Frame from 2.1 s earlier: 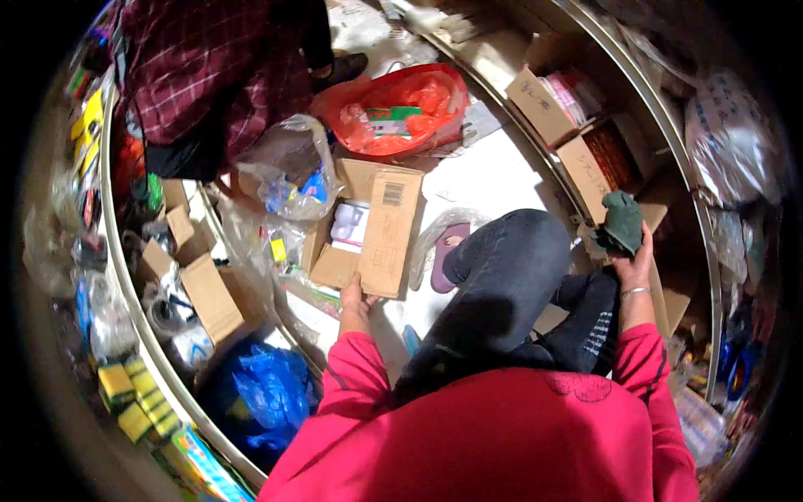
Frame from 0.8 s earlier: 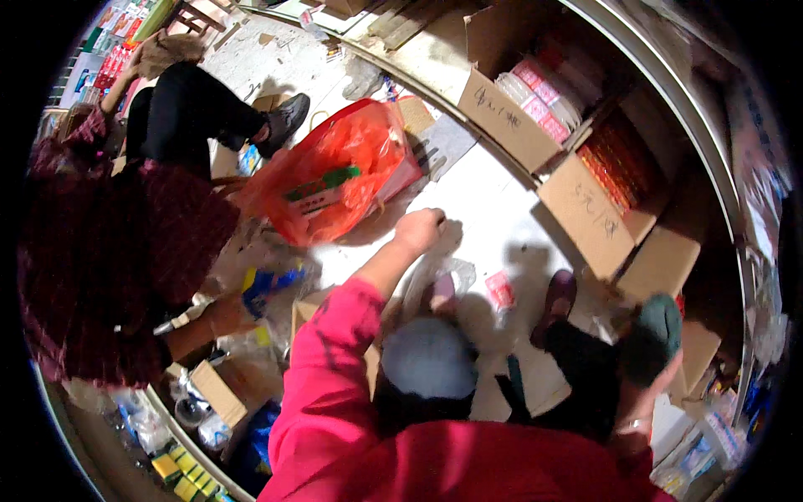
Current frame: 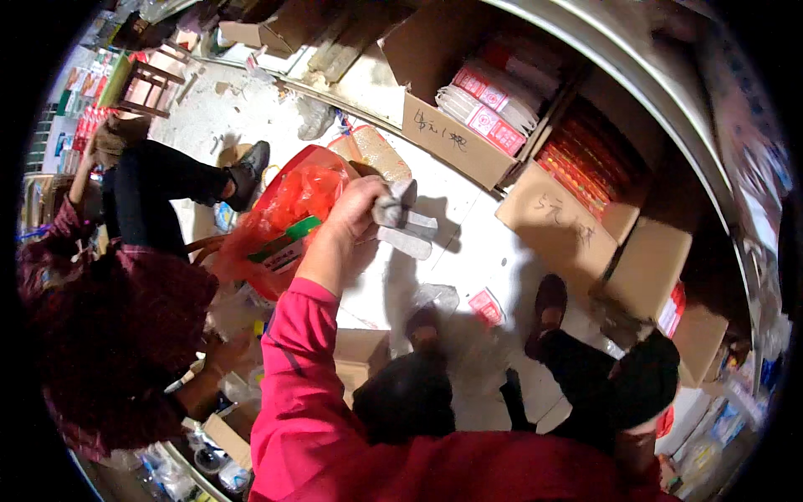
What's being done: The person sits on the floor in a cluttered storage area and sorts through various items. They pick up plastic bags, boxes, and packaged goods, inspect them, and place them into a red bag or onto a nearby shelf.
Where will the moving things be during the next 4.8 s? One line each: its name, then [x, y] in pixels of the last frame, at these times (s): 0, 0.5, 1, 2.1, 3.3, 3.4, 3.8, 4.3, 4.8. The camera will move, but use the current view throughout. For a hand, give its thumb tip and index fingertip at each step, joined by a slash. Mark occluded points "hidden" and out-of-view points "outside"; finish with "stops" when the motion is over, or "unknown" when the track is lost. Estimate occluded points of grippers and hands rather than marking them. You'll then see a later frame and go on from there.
dark green cloth: [645, 379] [596, 437] [602, 501] [605, 373] [656, 497] outside hidden hidden hidden
light grey work glove: [401, 216] [411, 222] [645, 494] [647, 282] hidden hidden hidden hidden hidden
left hand: [383, 197]/[387, 197] [333, 208]/[344, 199] [614, 498]/[680, 460] [537, 308]/[533, 293] [596, 466]/[643, 454] [566, 422]/[607, 405] [527, 338]/[548, 323] [512, 302]/[524, 290] [503, 315]/[508, 307]
right hand: [644, 380]/[649, 345] [638, 422]/[613, 391] [649, 495]/[653, 458] [654, 361]/[662, 324] unknown

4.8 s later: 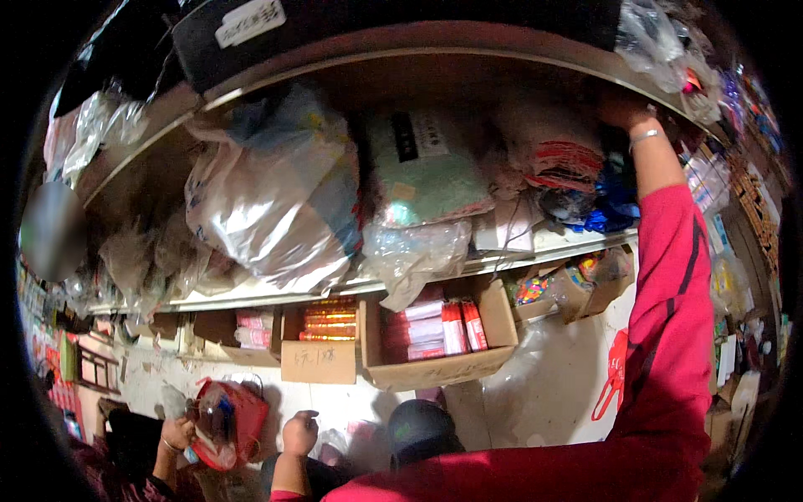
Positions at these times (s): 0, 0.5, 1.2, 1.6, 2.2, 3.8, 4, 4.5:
dark green cloth: hidden hidden [458, 341] [318, 441] [303, 429] [397, 391] [406, 393] [419, 389]
left hand: [308, 426]/[310, 421] [312, 437]/[313, 428] [322, 432]/[325, 423] [319, 449]/[321, 421] [304, 441]/[296, 417] outside outside outside

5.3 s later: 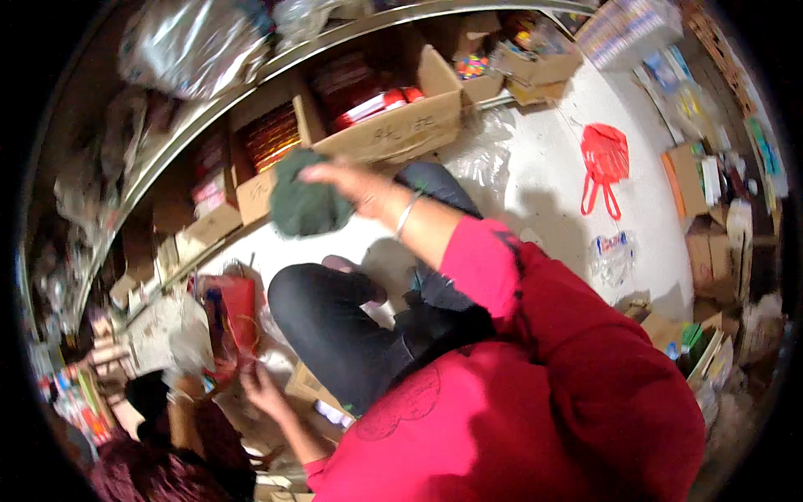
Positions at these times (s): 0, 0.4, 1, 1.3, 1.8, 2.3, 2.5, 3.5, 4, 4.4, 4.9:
dark green cloth: [307, 196] [285, 183] [277, 221] [266, 244] [269, 247] [274, 256] [272, 259] [269, 233] [250, 204] [224, 244] [258, 260]
crumpled clear plastic bags: [483, 163] [483, 163] [475, 188] [456, 149] [472, 189] [487, 135] [482, 139] [514, 250] [559, 109] [322, 124] [323, 225]
left hand: [269, 364]/[258, 358] [289, 207]/[258, 178] [283, 213]/[273, 207] [274, 230]/[261, 226] [281, 230]/[270, 226] [290, 235]/[279, 228] [285, 238]/[275, 231] [269, 226]/[265, 227] [245, 215]/[237, 200] [209, 255]/[208, 238] [258, 260]/[245, 256]
right hand: [307, 168]/[293, 172] [417, 144]/[411, 125] [500, 190]/[497, 189] [479, 148]/[475, 139] [495, 190]/[491, 181] [499, 134]/[504, 111] [490, 142]/[495, 131] [525, 266]/[529, 264] [574, 115]/[574, 114] [354, 113]/[341, 109] [320, 231]/[315, 230]

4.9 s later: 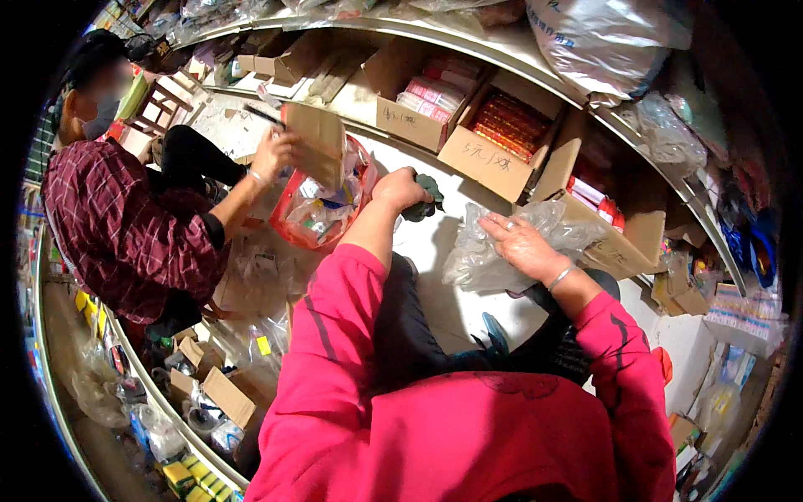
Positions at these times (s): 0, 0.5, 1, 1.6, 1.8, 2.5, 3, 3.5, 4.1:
dark green cloth: [423, 197] hidden hidden hidden hidden [395, 192] [402, 197] [413, 200] [413, 200]
crumpled clear plastic bags: [508, 245] [449, 185] [434, 152] [425, 137] [409, 126] [353, 213] [339, 197] stops
left hand: [428, 200]/[414, 180] [458, 210]/[457, 181] [469, 156]/[466, 137] [452, 149]/[425, 119] [429, 141]/[417, 118] [352, 235]/[355, 220] [349, 221]/[344, 202] [311, 228]/[304, 222] [313, 250]/[310, 231]
right hand: [504, 247]/[499, 240] [474, 197]/[469, 176] [473, 161]/[469, 141] [462, 151]/[461, 135] [458, 150]/[454, 136] [470, 179]/[464, 170] [396, 206]/[407, 200] [368, 215]/[383, 208] [389, 215]/[394, 199]

